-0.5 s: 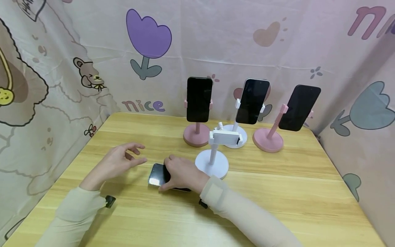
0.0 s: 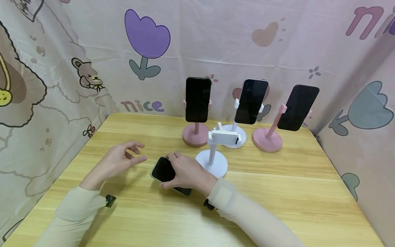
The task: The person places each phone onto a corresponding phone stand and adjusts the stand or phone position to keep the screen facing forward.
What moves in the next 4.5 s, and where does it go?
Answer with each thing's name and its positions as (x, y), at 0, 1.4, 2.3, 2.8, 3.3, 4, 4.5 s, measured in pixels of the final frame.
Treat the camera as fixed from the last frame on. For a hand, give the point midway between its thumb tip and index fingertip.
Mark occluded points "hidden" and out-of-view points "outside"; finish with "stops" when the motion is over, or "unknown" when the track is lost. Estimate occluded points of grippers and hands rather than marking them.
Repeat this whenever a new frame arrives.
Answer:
green-edged smartphone: (169, 176) (183, 169) (196, 163) (216, 150) (237, 138) (246, 130) (248, 129)
left hand: (141, 153) (159, 147) (177, 146) (189, 146) (198, 147) (208, 143) (210, 140)
right hand: (158, 173) (171, 164) (188, 158) (212, 143) (235, 129) (249, 120) (250, 116)

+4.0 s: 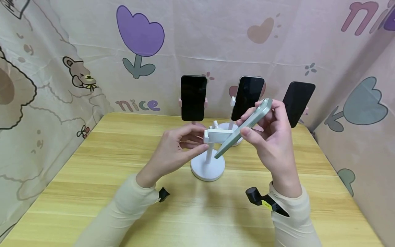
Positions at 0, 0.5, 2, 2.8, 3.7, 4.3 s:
green-edged smartphone: (243, 128) (244, 128) (243, 114) (243, 113) (237, 114) (234, 115)
right hand: (245, 118) (247, 114) (244, 98) (242, 98) (231, 98) (226, 100)

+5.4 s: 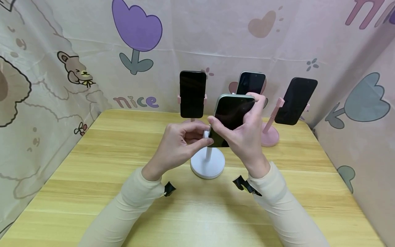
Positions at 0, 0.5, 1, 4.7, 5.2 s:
green-edged smartphone: (231, 119) (231, 121) (229, 125) (222, 131) (219, 130)
left hand: (208, 139) (208, 139) (208, 139) (200, 132) (204, 132)

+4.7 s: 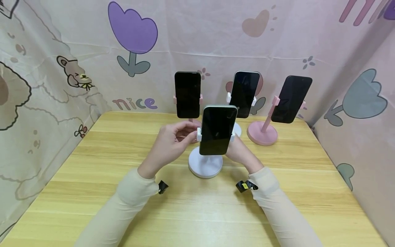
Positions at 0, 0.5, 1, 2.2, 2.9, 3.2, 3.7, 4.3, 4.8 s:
green-edged smartphone: (217, 130) (216, 130) (216, 130) (184, 131) (159, 125) (148, 120) (130, 109) (122, 100) (122, 99)
white phone stand: (207, 158) (206, 158) (205, 158) (186, 159) (169, 153) (161, 147) (146, 138) (139, 131) (138, 130)
left hand: (195, 132) (200, 132) (198, 131) (170, 135) (149, 129) (136, 126) (118, 118) (107, 110) (112, 108)

